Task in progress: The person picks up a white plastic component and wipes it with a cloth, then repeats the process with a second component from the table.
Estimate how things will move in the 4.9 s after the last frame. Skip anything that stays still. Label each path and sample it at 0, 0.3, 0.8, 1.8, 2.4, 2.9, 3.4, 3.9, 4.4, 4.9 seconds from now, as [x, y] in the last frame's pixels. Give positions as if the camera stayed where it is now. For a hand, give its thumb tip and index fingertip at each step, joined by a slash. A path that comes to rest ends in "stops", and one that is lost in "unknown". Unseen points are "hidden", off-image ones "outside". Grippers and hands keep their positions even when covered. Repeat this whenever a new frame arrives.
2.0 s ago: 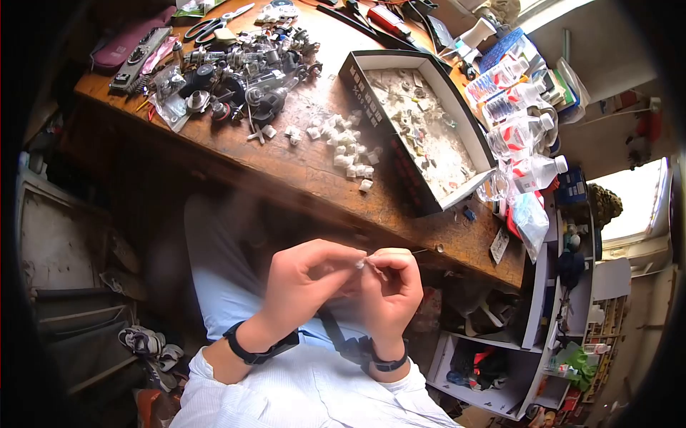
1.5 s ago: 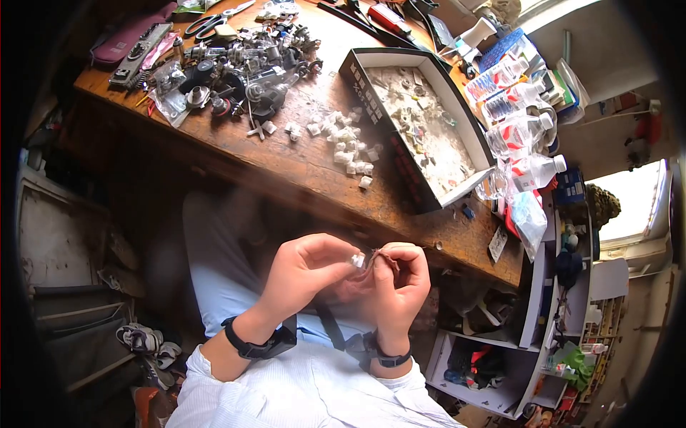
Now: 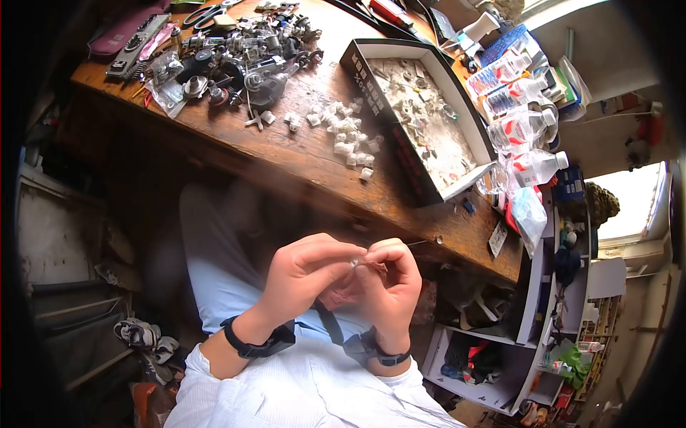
small white plastic component: [355, 262] [352, 260] [350, 259] [359, 260] [356, 262] [357, 277] [350, 262] [362, 269] stops
reddish-pink cloth: [348, 289] [355, 282] [349, 285] [353, 284] [355, 284] [363, 284] [350, 284] stops
left hand: [344, 267]/[357, 253] [339, 266]/[352, 252] [340, 263]/[351, 254] [347, 263]/[358, 252] [346, 265]/[355, 250] [339, 279]/[360, 266] [341, 265]/[351, 254] [350, 273]/[361, 259] [345, 267]/[353, 254] [349, 272]/[359, 256]
right hand: [358, 266]/[369, 260] [370, 260]/[382, 257] [361, 265]/[370, 261] [364, 261]/[377, 257] [363, 267]/[371, 260] stops

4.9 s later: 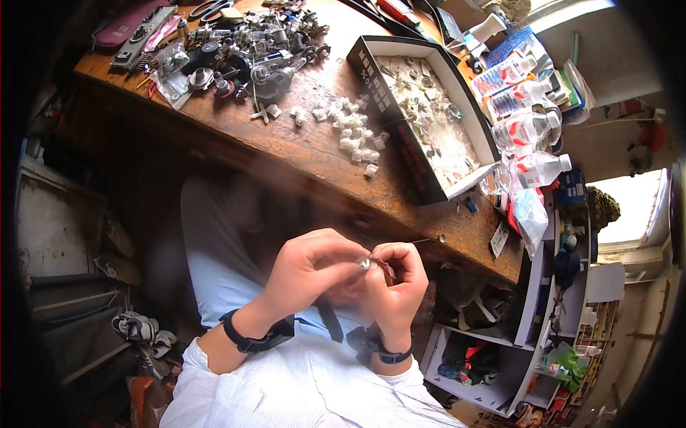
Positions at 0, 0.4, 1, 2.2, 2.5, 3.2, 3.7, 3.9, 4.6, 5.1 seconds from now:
small white plastic component: [364, 263] [366, 264] [362, 260] [358, 259] [358, 263] [359, 261] [359, 255] [327, 174] [318, 139] [312, 116]
small white plastic component: hidden hidden hidden hidden hidden hidden hidden hidden [341, 139] [367, 222]
reddish-pink cloth: [354, 285] [355, 284] [352, 286] [349, 286] [352, 286] [354, 285] [353, 279] [358, 270] [359, 274] [359, 261]
thin metal needle tool: [420, 241] [422, 240] [416, 242] [411, 243] [411, 243] [417, 242] [418, 242] [420, 242] [423, 243] [434, 238]
left hand: [352, 268]/[363, 252] [353, 269]/[361, 256] [347, 266]/[357, 252] [341, 262]/[352, 250] [343, 265]/[353, 253] [344, 265]/[356, 250] [344, 254]/[356, 244] [314, 176]/[324, 165] [340, 149]/[340, 135] [358, 234]/[364, 215]
right hand: [371, 263]/[379, 256] [376, 260]/[384, 255] [368, 266]/[376, 260] [364, 265]/[372, 260] [368, 265]/[375, 260] [366, 263]/[373, 256] [371, 258]/[378, 252] [382, 258]/[388, 253] [383, 260]/[388, 256] [382, 251]/[391, 247]

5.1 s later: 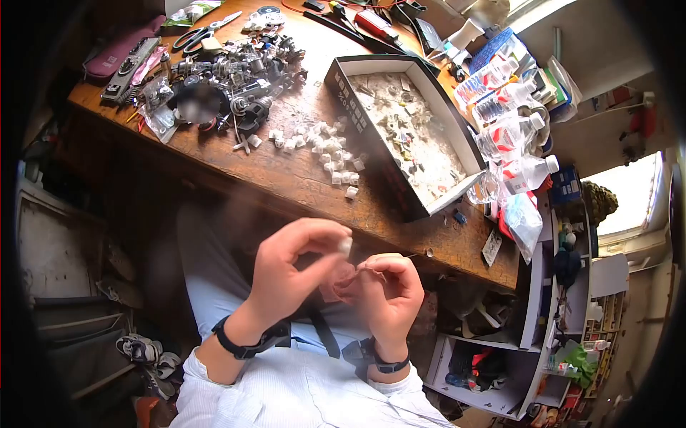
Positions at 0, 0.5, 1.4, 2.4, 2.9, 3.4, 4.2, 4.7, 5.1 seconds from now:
small white plastic component: [344, 245] [352, 273] [347, 271] [348, 276] [350, 287] [346, 279] [348, 280] [351, 280] [345, 280]
reddish-pink cloth: [340, 282] [348, 291] [349, 290] [359, 288] [360, 283] [352, 288] [347, 295] [345, 299] [339, 303]
thin metal needle tool: [413, 256] hidden hidden hidden hidden hidden [408, 258] [405, 258] [399, 260]
left hand: [337, 257]/[340, 239] [345, 277]/[347, 253] [336, 276]/[342, 259] [339, 280]/[347, 268] [340, 290]/[349, 280] [336, 285]/[344, 272] stops
right hand: [362, 272]/[370, 267] [365, 277]/[376, 269] [364, 275]/[381, 262] [378, 270]/[385, 263] [384, 270]/[383, 269] [363, 279]/[376, 265] [358, 277]/[369, 268] [355, 282]/[365, 274] [351, 285]/[360, 277]

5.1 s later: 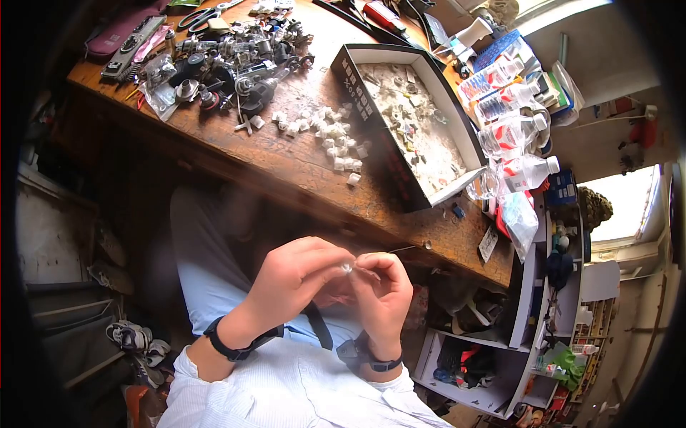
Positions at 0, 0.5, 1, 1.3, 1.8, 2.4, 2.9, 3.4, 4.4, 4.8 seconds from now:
reddish-pink cloth: [339, 291] [339, 295] [337, 294] [347, 291] [340, 303] [353, 291] [346, 287] [342, 288] stops
right hand: [351, 273]/[361, 265] [352, 271]/[360, 266] [345, 270]/[353, 264] [365, 266]/[375, 261] [348, 273]/[359, 268] [370, 258]/[382, 257] [357, 271]/[368, 265] [355, 270]/[365, 265] [353, 274]/[362, 268] [353, 275]/[363, 268]

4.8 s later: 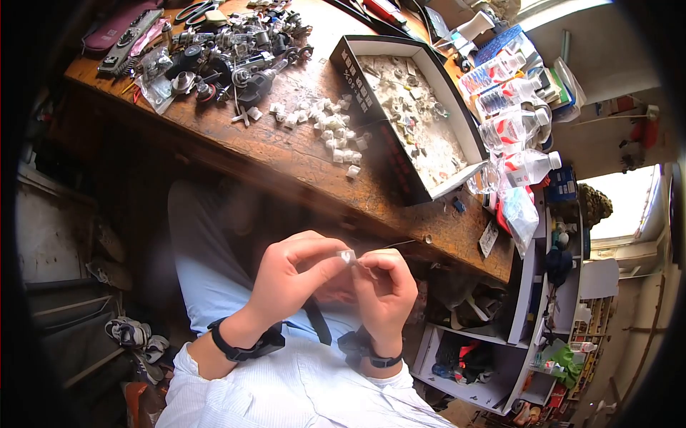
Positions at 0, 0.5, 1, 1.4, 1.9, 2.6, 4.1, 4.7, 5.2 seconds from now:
small white plastic component: [347, 257] [348, 257] [348, 262] [351, 260] [345, 256] [347, 262] [343, 260] [290, 158] hidden
reddish-pink cloth: [339, 287] [342, 285] [345, 291] [347, 291] [344, 281] [338, 294] [343, 285] [344, 272] [345, 276]
thin metal needle tool: [400, 243] [397, 244] [397, 243] [397, 244] [400, 243] [404, 242] [403, 242] [416, 244] [414, 245]
left hand: [339, 261]/[344, 252] [341, 263]/[348, 252] [337, 270]/[344, 257] [341, 271]/[346, 258] [337, 262]/[346, 249] [337, 269]/[345, 253] [338, 268]/[345, 254] [286, 165]/[287, 148] [326, 153]/[336, 134]
right hand: [353, 270]/[362, 263] [355, 267]/[364, 260] [356, 263]/[363, 260] [363, 257]/[372, 254] [359, 264]/[365, 257] [352, 265]/[363, 259] [358, 260]/[362, 253] [370, 258]/[376, 255] [367, 263]/[372, 260]

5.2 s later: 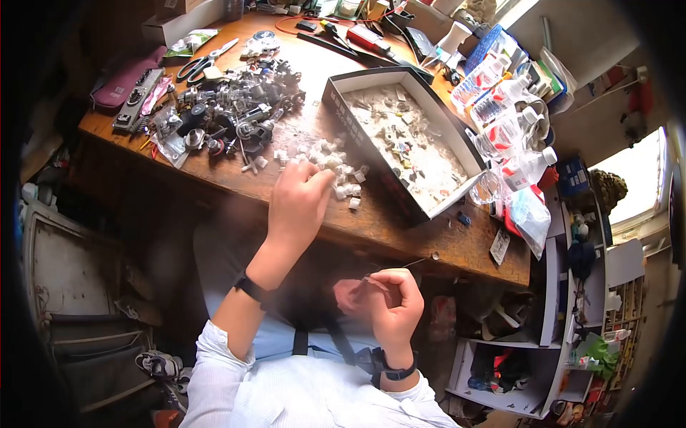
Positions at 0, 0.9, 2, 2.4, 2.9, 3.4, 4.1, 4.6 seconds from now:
small white plastic component: [329, 178] hidden [356, 288] [356, 289] [354, 282] [357, 290] [350, 279] [350, 281]
reddish-pink cloth: [354, 296] [348, 307] [353, 308] [353, 308] [350, 308] [353, 312] [351, 303] [357, 295]
left hand: [327, 190]/[332, 172] [339, 289]/[345, 273] [346, 290]/[353, 278] [348, 290]/[357, 281] [347, 286]/[358, 272] [349, 300]/[362, 282] [343, 286]/[345, 271] [341, 288]/[345, 271]

